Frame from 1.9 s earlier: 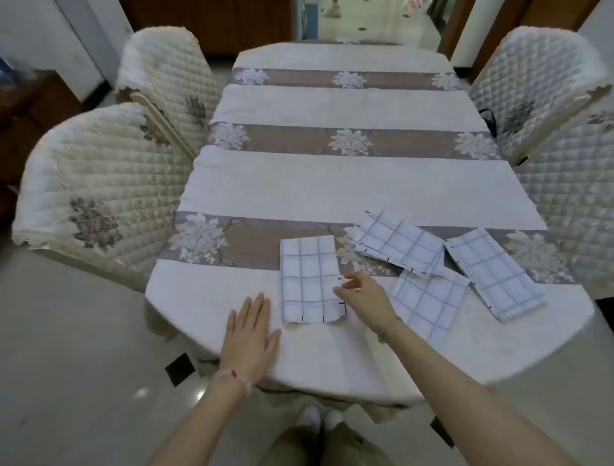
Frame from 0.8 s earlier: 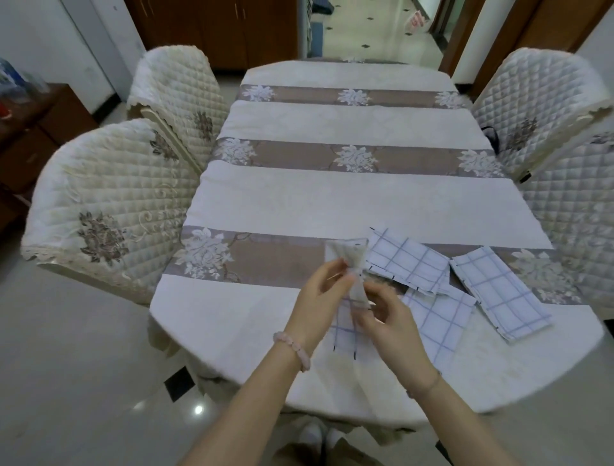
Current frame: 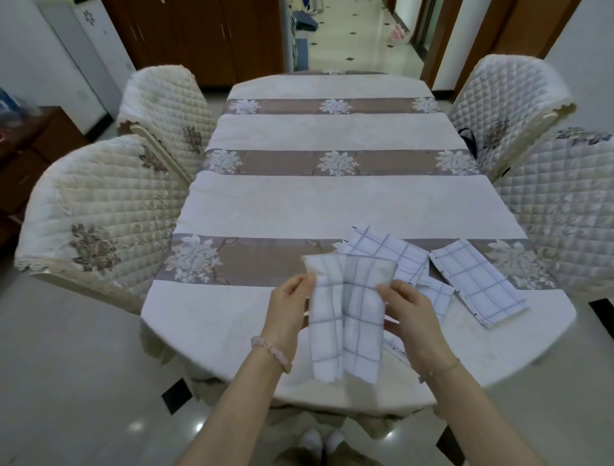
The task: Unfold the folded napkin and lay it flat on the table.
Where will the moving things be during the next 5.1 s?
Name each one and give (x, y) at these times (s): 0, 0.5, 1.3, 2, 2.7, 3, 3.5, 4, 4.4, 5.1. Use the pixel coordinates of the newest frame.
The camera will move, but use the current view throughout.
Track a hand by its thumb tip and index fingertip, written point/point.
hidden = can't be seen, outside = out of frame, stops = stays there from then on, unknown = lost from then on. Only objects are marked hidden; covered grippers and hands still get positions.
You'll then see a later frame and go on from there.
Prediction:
white grid-patterned napkin: (347, 317) (331, 333) (311, 319) (326, 322) (350, 320) (352, 318) (372, 307) (338, 312) (310, 292) (313, 306)
left hand: (318, 275)/(329, 282) (270, 288)/(273, 295) (349, 332)/(354, 330) (239, 264)/(237, 272) (258, 317)/(259, 317) (260, 345)/(264, 341) (303, 302)/(295, 308) (253, 297)/(257, 294) (176, 231)/(185, 237) (202, 278)/(202, 275)
right hand: (374, 287)/(370, 292) (383, 318)/(375, 323) (354, 319)/(333, 321) (406, 294)/(401, 296) (426, 274)/(422, 275) (428, 274)/(437, 269) (298, 326)/(302, 315) (379, 255)/(376, 260) (409, 196)/(406, 199) (407, 242)/(403, 245)

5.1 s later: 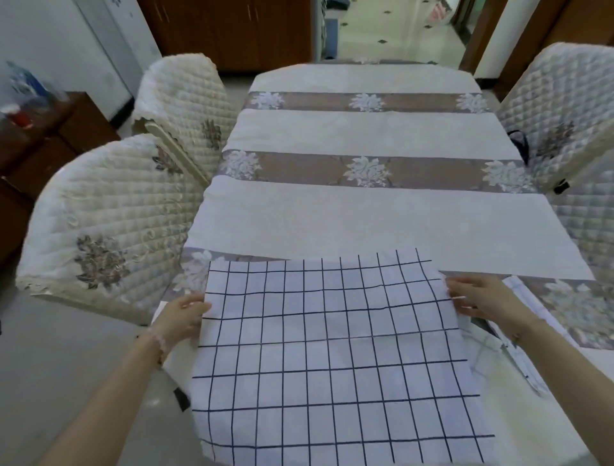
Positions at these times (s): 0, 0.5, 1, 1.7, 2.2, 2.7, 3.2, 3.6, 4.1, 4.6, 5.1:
white grid-patterned napkin: (331, 351) (328, 358) (201, 440) outside outside outside (34, 63) (133, 20) (219, 37) (272, 82) (270, 83)
left hand: (210, 306)/(210, 300) (198, 329)/(202, 337) outside outside outside outside outside/(5, 45) outside (253, 12)/(252, 14) (299, 72)/(299, 75) (297, 79)/(307, 84)
right hand: (448, 283)/(441, 284) (448, 325)/(448, 331) (358, 310)/(355, 308) (29, 358)/(35, 362) outside outside (81, 34)/(84, 38) (173, 2)/(178, 7) (244, 73)/(241, 71) (285, 136)/(281, 132) (260, 130)/(268, 135)

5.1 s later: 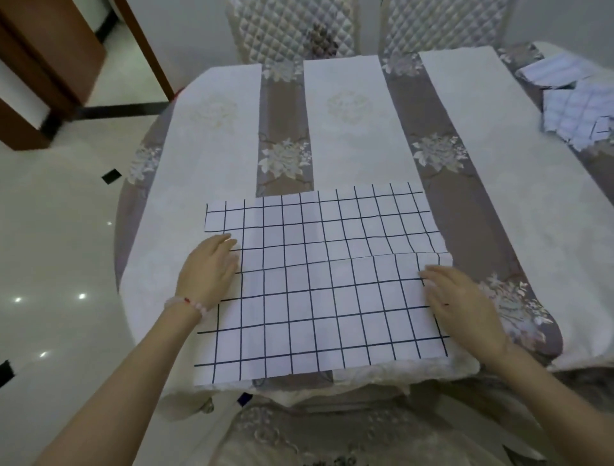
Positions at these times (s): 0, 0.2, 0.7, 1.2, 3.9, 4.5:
left hand: (234, 258)/(231, 245) (242, 257)/(240, 237) (243, 256)/(242, 246) (356, 337)/(370, 336) outside outside
right hand: (428, 290)/(423, 278) (427, 318)/(425, 302) (439, 327)/(433, 294) outside outside outside

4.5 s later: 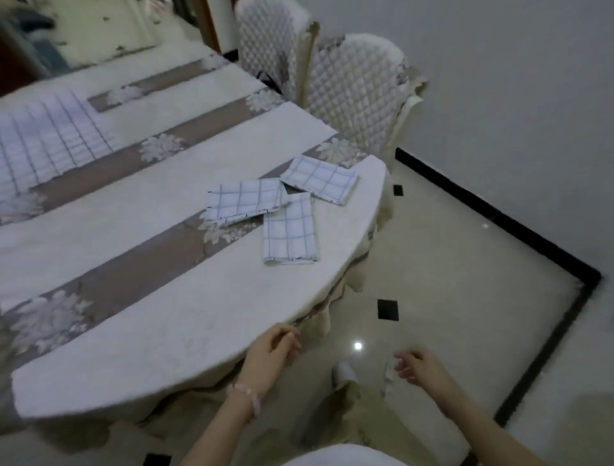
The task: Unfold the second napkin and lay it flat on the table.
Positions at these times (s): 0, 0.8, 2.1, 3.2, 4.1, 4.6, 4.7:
white grid-patterned napkin: (290, 231) (291, 234) (267, 264) (261, 281) (237, 244) (248, 299) (244, 294)
left hand: (289, 335)/(299, 338) (234, 330)/(223, 308) (266, 253)/(271, 249) (213, 298)/(221, 293) (167, 246)/(164, 241) (140, 287)/(143, 285) (140, 293)/(140, 296)
right hand: (400, 351)/(393, 357) (300, 237)/(315, 235) (271, 260)/(263, 268) (277, 241)/(277, 221) (255, 194)/(254, 201) (268, 209)/(271, 216) (275, 224)/(283, 235)

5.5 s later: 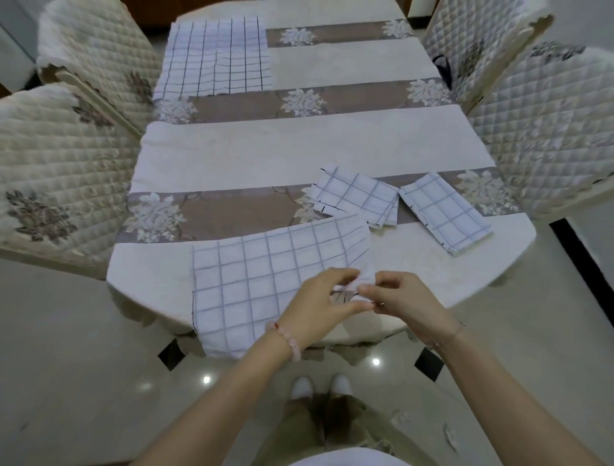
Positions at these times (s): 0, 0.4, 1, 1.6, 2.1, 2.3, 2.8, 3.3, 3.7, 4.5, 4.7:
white grid-patterned napkin: (273, 279) (299, 292) (296, 255) (286, 253) (292, 257) (300, 269) (422, 275) (613, 420) outside outside outside
left hand: (372, 300)/(364, 275) (308, 258)/(306, 263) (191, 206)/(189, 213) (181, 204)/(185, 212) (195, 256)/(200, 255) (175, 237)/(175, 230) (296, 184)/(292, 189) (545, 261)/(547, 258) (612, 304)/(604, 297) outside outside
right hand: (357, 287)/(366, 300) (377, 278)/(375, 284) (407, 191)/(409, 202) (388, 212)/(385, 216) (386, 240)/(388, 248) (414, 226)/(414, 235) outside outside outside outside outside

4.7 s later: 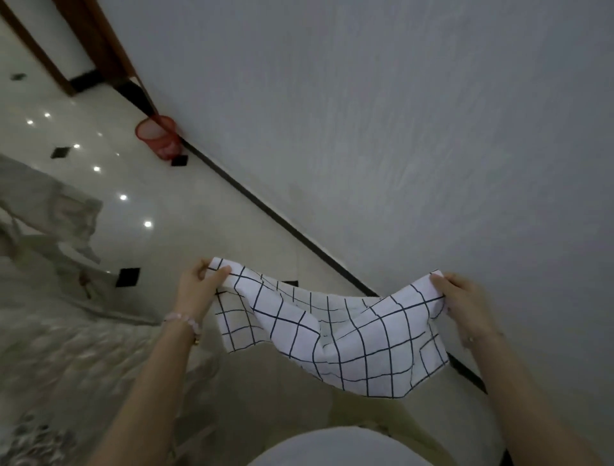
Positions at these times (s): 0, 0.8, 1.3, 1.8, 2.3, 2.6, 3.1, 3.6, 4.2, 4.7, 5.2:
white grid-patterned napkin: (331, 336) (127, 118) outside outside outside outside outside outside outside outside outside
left hand: (230, 265)/(229, 264) outside outside outside outside outside outside outside outside outside outside
right hand: (430, 274)/(422, 278) (143, 46)/(142, 53) outside outside outside outside outside outside outside outside outside

